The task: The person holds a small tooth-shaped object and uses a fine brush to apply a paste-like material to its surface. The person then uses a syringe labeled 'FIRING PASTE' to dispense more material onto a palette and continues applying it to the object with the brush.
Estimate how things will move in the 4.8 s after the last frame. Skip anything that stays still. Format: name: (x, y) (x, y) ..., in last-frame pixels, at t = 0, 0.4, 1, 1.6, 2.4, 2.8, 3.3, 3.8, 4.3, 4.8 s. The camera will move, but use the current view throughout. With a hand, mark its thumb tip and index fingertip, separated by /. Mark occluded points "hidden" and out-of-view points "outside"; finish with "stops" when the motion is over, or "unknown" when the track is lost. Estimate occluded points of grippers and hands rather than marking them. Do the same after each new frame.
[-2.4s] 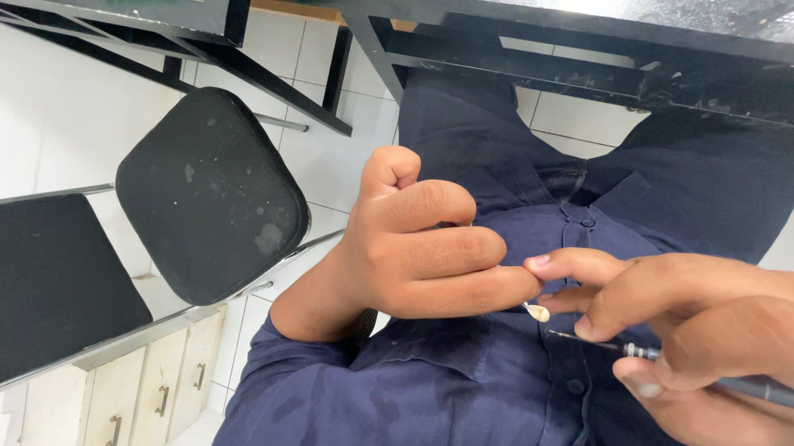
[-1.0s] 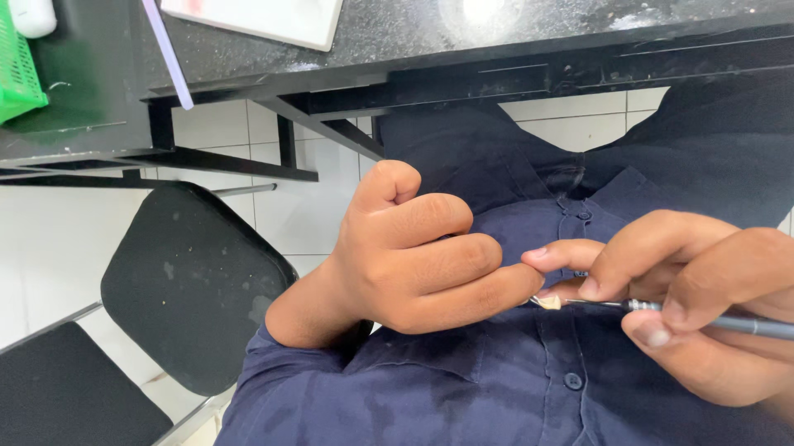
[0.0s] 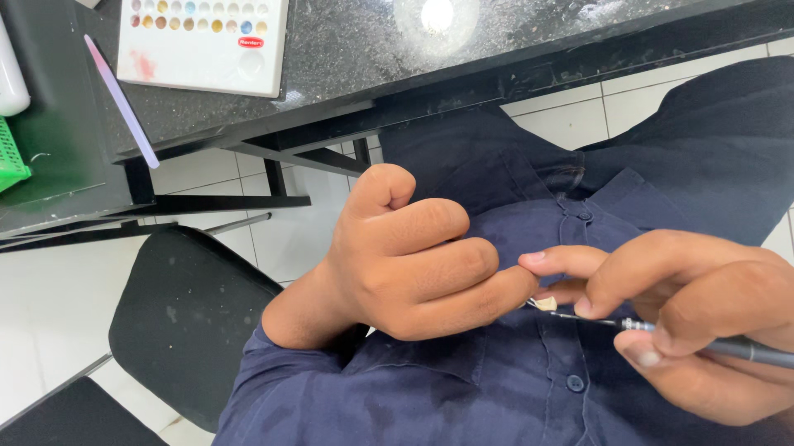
small ivory tooth crown: (546, 304) (543, 302) (522, 321) (489, 335) (483, 333) stops
curved metal tweezers: (531, 302) (530, 301) (440, 252) (400, 279) (394, 283) (392, 285) (396, 286) (395, 287) (394, 289) (401, 293)
fine brush with gray and black handle: (689, 338) (691, 336) (686, 356) (621, 354) (593, 352) (586, 352) (597, 351) (593, 346) (588, 343) (577, 343)
left hand: (507, 266)/(514, 273) (509, 270)/(512, 272) (484, 275)/(511, 287) (446, 293)/(467, 306) (444, 287)/(459, 305) (443, 293)/(459, 307) (441, 295)/(460, 311) (444, 297)/(459, 313) (440, 292)/(462, 309) (436, 292)/(465, 307)
right hand: (629, 322)/(660, 335) (624, 316)/(655, 325) (602, 333)/(640, 359) (571, 359)/(638, 360) (556, 355)/(598, 368) (560, 361)/(592, 366) (563, 348)/(614, 356) (566, 352)/(607, 361) (566, 347)/(616, 357) (535, 331)/(564, 345)

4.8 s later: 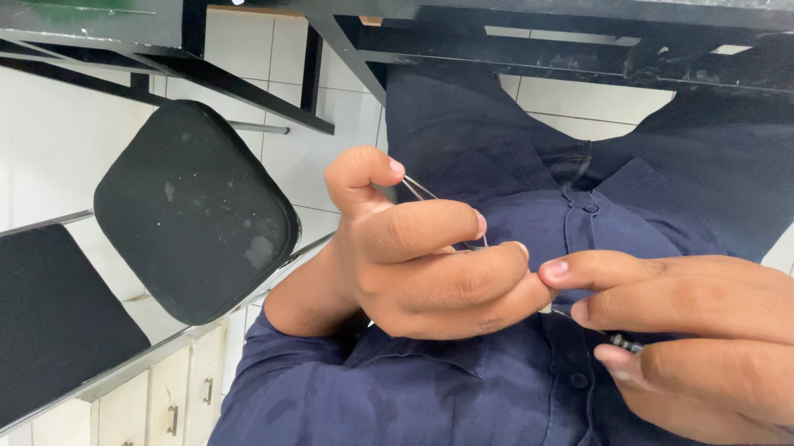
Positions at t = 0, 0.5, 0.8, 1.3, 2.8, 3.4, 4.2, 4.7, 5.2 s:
small ivory tooth crown: (546, 308) (547, 299) (513, 262) (538, 144) (527, 166) (538, 174) (547, 178) stops
curved metal tweezers: (464, 244) (468, 241) (504, 244) (525, 189) (523, 232) (530, 238) (539, 238) stops
fine brush with gray and black handle: (633, 347) (668, 358) outside outside (651, 252) (666, 260) (663, 258) (667, 255) (678, 266)
left hand: (504, 253)/(537, 276) (508, 249)/(528, 269) (506, 218)/(501, 228) (517, 182)/(554, 178) (502, 213)/(534, 225) (518, 217)/(545, 234) (526, 223)/(548, 238) stops
right hand: (583, 325)/(620, 345) (620, 331)/(631, 339) (778, 264)/outside outside (617, 225)/(608, 208) (632, 249)/(610, 218) (637, 242)/(639, 219) (631, 240)/(633, 219) (620, 239)/(578, 204)

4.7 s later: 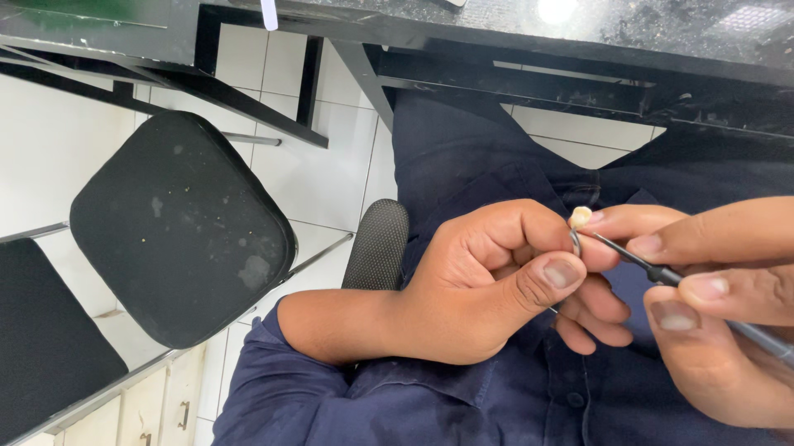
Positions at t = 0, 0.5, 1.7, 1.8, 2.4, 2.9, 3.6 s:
small ivory tooth crown: (581, 217) (581, 217) (580, 216) (581, 218) (580, 218) (582, 222) (575, 195)
curved metal tweezers: (568, 279) (567, 279) (568, 278) (568, 280) (568, 278) (570, 282) (550, 233)
left hand: (557, 260)/(579, 276) (559, 261)/(582, 277) (559, 259)/(574, 276) (559, 260)/(581, 274) (558, 262)/(584, 272) (559, 264)/(585, 274) (537, 241)/(571, 221)
right hand: (663, 285)/(678, 271) (641, 277)/(601, 241) (634, 283)/(604, 243) (654, 293)/(671, 272) (647, 279)/(640, 264) (644, 275)/(610, 248) (627, 276)/(660, 252)

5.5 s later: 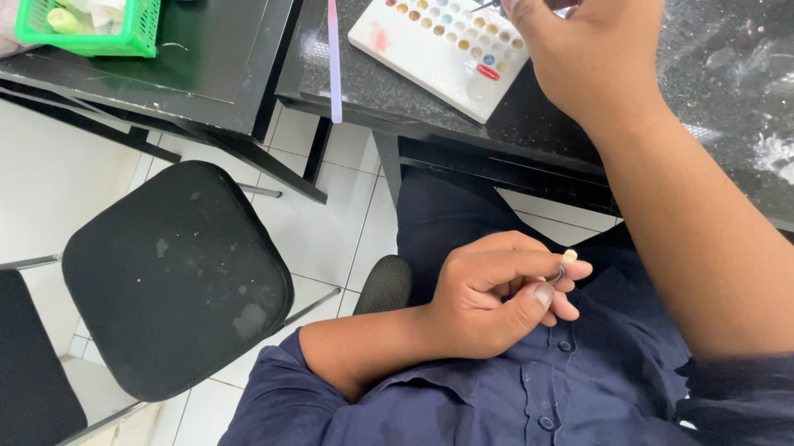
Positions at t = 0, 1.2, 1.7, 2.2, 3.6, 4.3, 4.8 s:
small ivory tooth crown: (569, 256) (567, 249) (562, 247) (564, 253) (583, 297) (584, 302) (590, 308)
curved metal tweezers: (555, 281) (552, 274) (549, 272) (553, 315) (575, 352) (577, 356) (581, 362)
fine brush with gray and black handle: (496, 4) hidden hidden (744, 326) (715, 410) (712, 425) (721, 423)
left hand: (543, 285)/(570, 269) (544, 279)/(567, 265) (540, 279)/(562, 255) (551, 300)/(567, 281) (568, 350)/(586, 332) (570, 357)/(594, 336) (574, 362)/(592, 344)
right hand: (527, 1)/outside (571, 25)/(569, 25) (589, 23)/(589, 35) (681, 300)/(740, 299) (627, 360)/(667, 370) (627, 369)/(668, 379) (627, 367)/(672, 376)

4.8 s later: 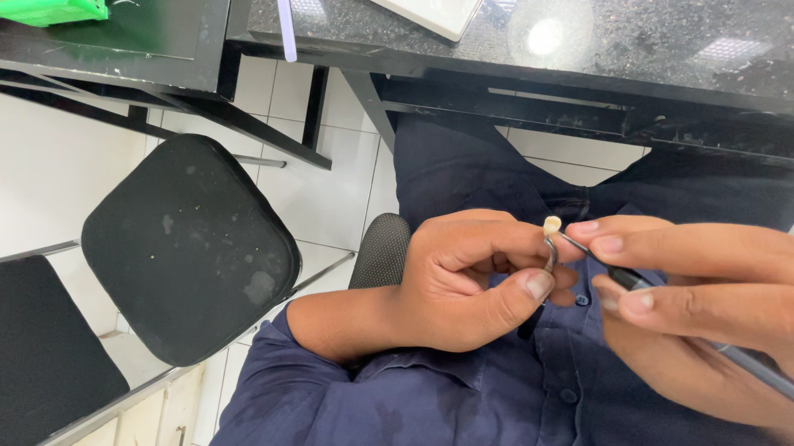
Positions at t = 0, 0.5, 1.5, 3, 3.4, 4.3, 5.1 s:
small ivory tooth crown: (552, 224) (557, 232) (559, 234) (562, 234) (556, 236) (601, 209) (632, 203)
curved metal tweezers: (545, 280) (546, 273) (551, 291) (555, 284) (552, 283) (572, 237) (605, 228)
fine brush with gray and black handle: (685, 322) (692, 331) (683, 344) (685, 349) (686, 351) (646, 330) (669, 318)
left hand: (537, 280)/(557, 261) (529, 274)/(552, 265) (537, 286)/(552, 283) (541, 287)/(550, 281) (543, 292)/(550, 286) (576, 234)/(582, 214) (602, 228)/(618, 205)
right hand: (597, 284)/(632, 279) (614, 289)/(643, 297) (606, 303)/(612, 297) (604, 310)/(614, 295) (610, 308)/(618, 304) (621, 323)/(632, 276) (624, 293)/(661, 298)

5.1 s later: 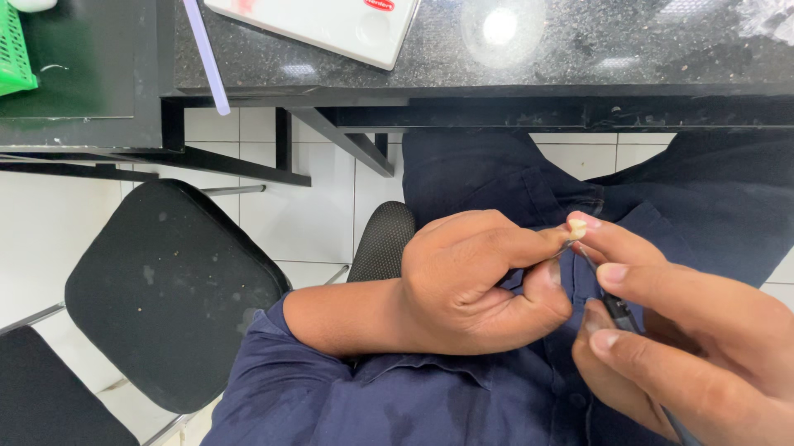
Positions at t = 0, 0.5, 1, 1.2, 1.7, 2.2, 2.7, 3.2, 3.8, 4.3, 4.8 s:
small ivory tooth crown: (576, 228) (577, 229) (578, 230) (577, 230) (579, 236) (580, 238) (579, 235) (581, 237) (584, 264) (589, 276) (589, 279)
curved metal tweezers: (552, 256) (552, 256) (554, 257) (554, 258) (554, 261) (554, 262) (554, 259) (556, 260) (565, 279) (572, 286) (572, 289)
fine brush with gray and black handle: (633, 337) (638, 337) (638, 335) (629, 337) (633, 339) (635, 344) (630, 343) (630, 341) (699, 366) (714, 359) (713, 363)
left hand: (551, 254)/(559, 233) (551, 257)/(560, 236) (553, 254)/(563, 235) (554, 256)/(561, 236) (550, 256)/(564, 232) (550, 255)/(565, 231) (553, 255)/(566, 231) (552, 257)/(564, 234) (549, 273)/(564, 258) (553, 284)/(573, 268) (552, 285)/(571, 270)
right hand: (589, 311)/(621, 319) (594, 317)/(624, 320) (588, 314)/(619, 313) (580, 324)/(617, 326) (573, 320)/(615, 331) (577, 318)/(627, 332) (576, 326)/(621, 333) (607, 325)/(627, 334) (622, 311)/(614, 276) (639, 316)/(631, 301) (633, 324)/(626, 288)

